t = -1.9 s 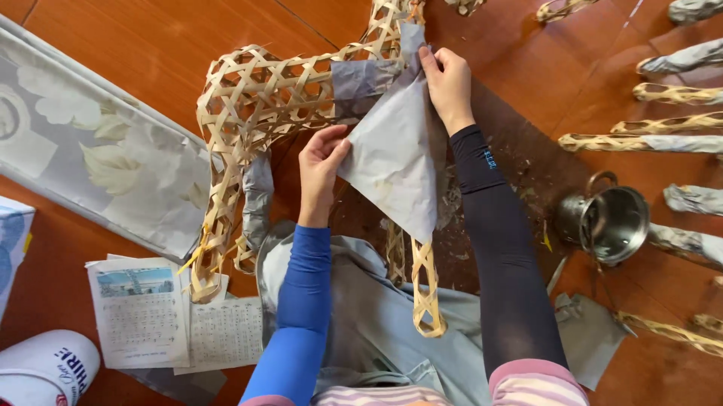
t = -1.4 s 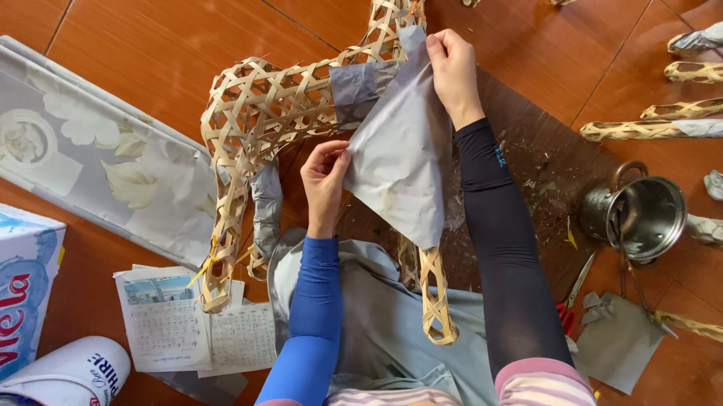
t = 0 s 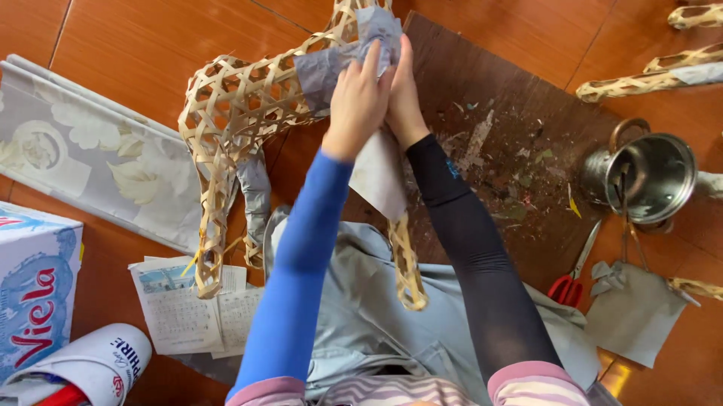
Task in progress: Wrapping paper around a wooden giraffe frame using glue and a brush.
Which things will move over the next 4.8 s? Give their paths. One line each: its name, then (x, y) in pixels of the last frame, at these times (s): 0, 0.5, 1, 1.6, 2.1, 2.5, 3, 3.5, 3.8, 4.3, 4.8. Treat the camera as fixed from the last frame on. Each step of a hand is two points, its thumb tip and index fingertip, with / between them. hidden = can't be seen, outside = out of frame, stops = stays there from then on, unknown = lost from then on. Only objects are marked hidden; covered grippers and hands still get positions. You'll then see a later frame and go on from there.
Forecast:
woven bamboo giraffe frame: (288, 92) (282, 68) (276, 82) (279, 62) (282, 69) (278, 65) (282, 79) (293, 95) (352, 28) outside (376, 64)
light gray glued paper sheet: (378, 152) (385, 111) (384, 118) (369, 74) (364, 31) (366, 74) (361, 95) (352, 129) (414, 52) outside (500, 24)
left hand: (387, 77)/(374, 47) (394, 59)/(366, 8) (383, 67)/(356, 27) (358, 121)/(367, 115) (374, 95)/(385, 89) (359, 81)/(387, 89) (328, 141)/(351, 137) (197, 223)/(203, 201) (291, 118)/(300, 114) (331, 111)/(343, 112) (358, 109)/(377, 103)
right hand: (371, 74)/(403, 32) (419, 152)/(395, 157) (403, 124)/(384, 114) (351, 129)/(360, 114) (347, 49)/(361, 40) (349, 32)/(363, 32) (371, 65)/(361, 56) (414, 229)/(383, 212) (517, 142)/(483, 126) (462, 196)/(449, 187) (367, 163)/(373, 139)

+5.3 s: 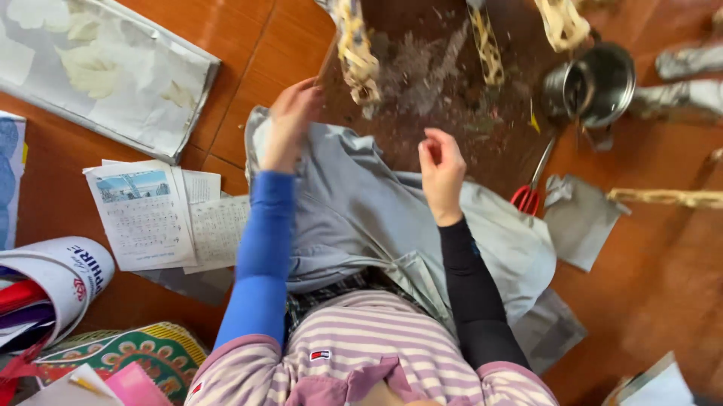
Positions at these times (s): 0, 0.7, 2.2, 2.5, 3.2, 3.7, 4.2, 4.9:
woven bamboo giraffe frame: (356, 45) (356, 45) (356, 45) (356, 45) (381, 35) (395, 26) (396, 28) (385, 45)
red-handled scissors: (532, 186) (532, 186) (532, 186) (547, 185) (527, 173) (384, 122) (376, 105) (391, 138)
printed page with music notes: (140, 214) (125, 217) (447, 115) stops
left hand: (302, 92)/(311, 82) (180, 217)/(157, 216) (353, 113)/(355, 110) (351, 72)/(354, 68) (364, 77)/(367, 66) (375, 93)/(378, 77) (377, 89)/(382, 84) (370, 93)/(379, 79)
right hand: (424, 145)/(428, 134) (421, 182)/(423, 168) (492, 148)/(496, 147) (540, 195)/(557, 188) (518, 189)/(514, 183) (403, 115)/(379, 137) (382, 105)/(375, 122) (405, 137)/(384, 154)

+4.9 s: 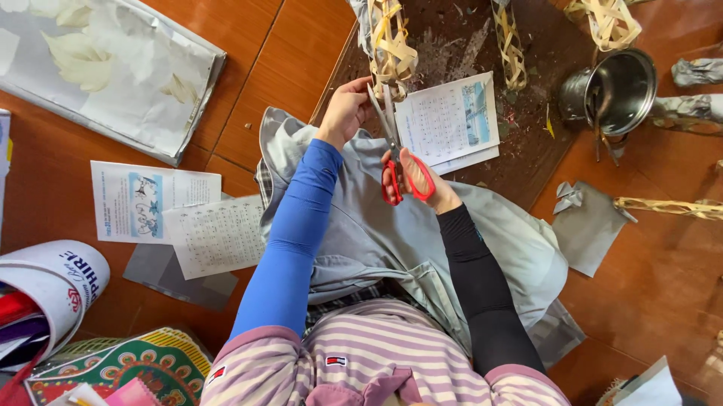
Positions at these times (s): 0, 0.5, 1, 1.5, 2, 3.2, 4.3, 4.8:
woven bamboo giraffe frame: (387, 39) (389, 37) (390, 42) (369, 38) (361, 35) (462, 66) stops
red-handled scissors: (395, 152) (392, 140) (394, 137) (525, 170) (552, 180) stops
printed page with music notes: (447, 118) (447, 118) (447, 118) (447, 118) (447, 118) (467, 124) (468, 125) (511, 149)
printed page with blue illustration: (468, 160) (468, 160) (468, 160) (468, 160) (468, 160) (468, 160) (495, 133) (410, 139)
left hand: (370, 91)/(380, 75) (372, 89)/(381, 80) (367, 94)/(377, 81) (347, 55)/(343, 41) (368, 57)/(366, 47) (430, 170)/(430, 159) (431, 142)/(431, 143) (378, 134)/(381, 130)
right hand: (409, 147)/(385, 162) (404, 133)/(381, 150) (387, 145)/(389, 152) (516, 182)/(526, 177) (512, 178)/(517, 173) (422, 162)/(427, 159) (455, 161)/(458, 166) (527, 160)/(541, 153)

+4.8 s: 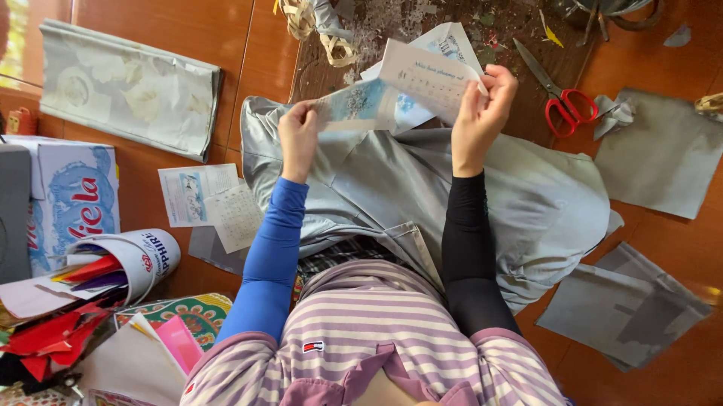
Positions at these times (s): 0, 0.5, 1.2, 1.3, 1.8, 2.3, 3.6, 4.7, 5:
printed page with music notes: (432, 79) (442, 78) (327, 94) (284, 115) (217, 263) stops
printed page with blue illustration: (359, 104) (320, 110) (199, 179) (149, 220) (206, 228) (361, 164) (347, 173) stops
gray square paper sheet: (604, 314) (604, 314) (604, 314) (604, 314) (604, 314) (604, 314) (625, 313) stops
left hand: (314, 108)/(320, 104) (258, 107)/(264, 108) (136, 170)/(155, 155) (84, 216)/(108, 195) (151, 238)/(138, 235) (329, 165)/(328, 136) (326, 154)/(330, 129) (334, 166)/(341, 142) (335, 162)/(342, 140)
right hand: (475, 84)/(488, 69) (496, 72)/(506, 73) (361, 135)/(346, 121) (303, 185)/(277, 178) (272, 239)/(280, 190) (392, 164)/(387, 154) (591, 289)/(620, 304) (583, 283)/(589, 289) (584, 286)/(597, 291)

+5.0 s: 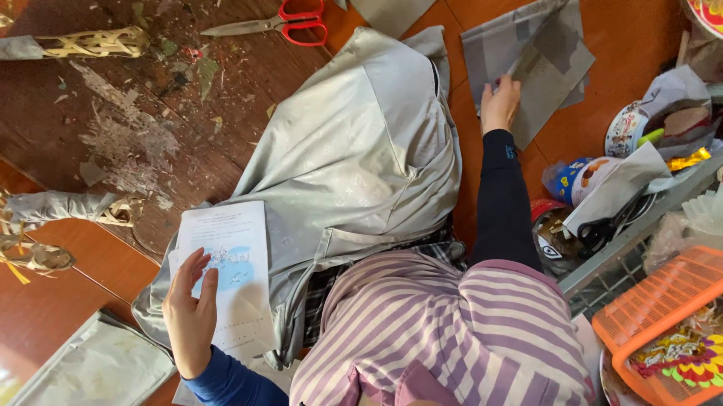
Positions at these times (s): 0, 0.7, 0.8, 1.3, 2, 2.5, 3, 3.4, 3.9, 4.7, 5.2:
gray square paper sheet: (537, 68) (530, 65) (533, 63) (516, 61) (509, 39) (568, 45) outside (176, 101) (181, 101) (181, 113) (174, 106)
wooden glue brush: outside outside outside outside outside outside outside outside outside (216, 93) (225, 159)
left hand: (213, 269)/(201, 251) (215, 264)/(201, 245) (215, 262)/(203, 243) (209, 213)/(199, 192) (212, 163)/(214, 156) (204, 161)/(209, 152) (206, 163)/(222, 151) (216, 153)/(216, 142) (218, 160)/(213, 151) (218, 158)/(214, 147) (207, 153)/(211, 142)
right hand: (491, 86)/(501, 77) (521, 84)/(513, 84) (520, 83)/(513, 82) (503, 80)/(500, 77) (499, 61)/(498, 63) (562, 59)/(566, 60) (276, 78)/(266, 69) (216, 136)/(205, 133) outside (263, 97)/(228, 87) (276, 171)/(254, 149)

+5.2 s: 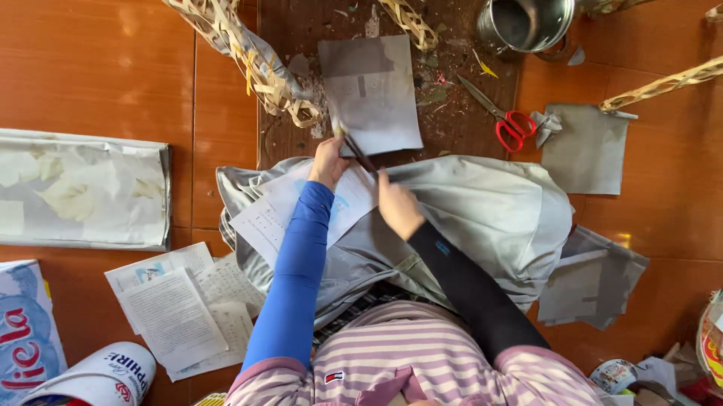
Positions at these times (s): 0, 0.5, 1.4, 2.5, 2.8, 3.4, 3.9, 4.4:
gray square paper sheet: (371, 96) (371, 113) (362, 104) (365, 103) (358, 104) (367, 105) (368, 108) (321, 124)
wooden glue brush: (358, 152) (450, 169) (455, 172) (339, 98) (397, 83) (410, 73) (514, 43) (431, 53)
left hand: (341, 136)/(351, 132) (343, 136)/(350, 134) (347, 130)/(353, 127) (349, 155)/(351, 141) (348, 153)/(351, 140) (350, 156)/(353, 141) (357, 161)/(361, 153) (264, 182)/(257, 177)
right hand: (384, 192)/(385, 166) (446, 193)/(449, 192) (443, 189)/(445, 186) (360, 130)/(355, 110) (412, 128)/(409, 105) (422, 110)/(423, 98) (518, 85)/(522, 69) (359, 169)/(355, 156)

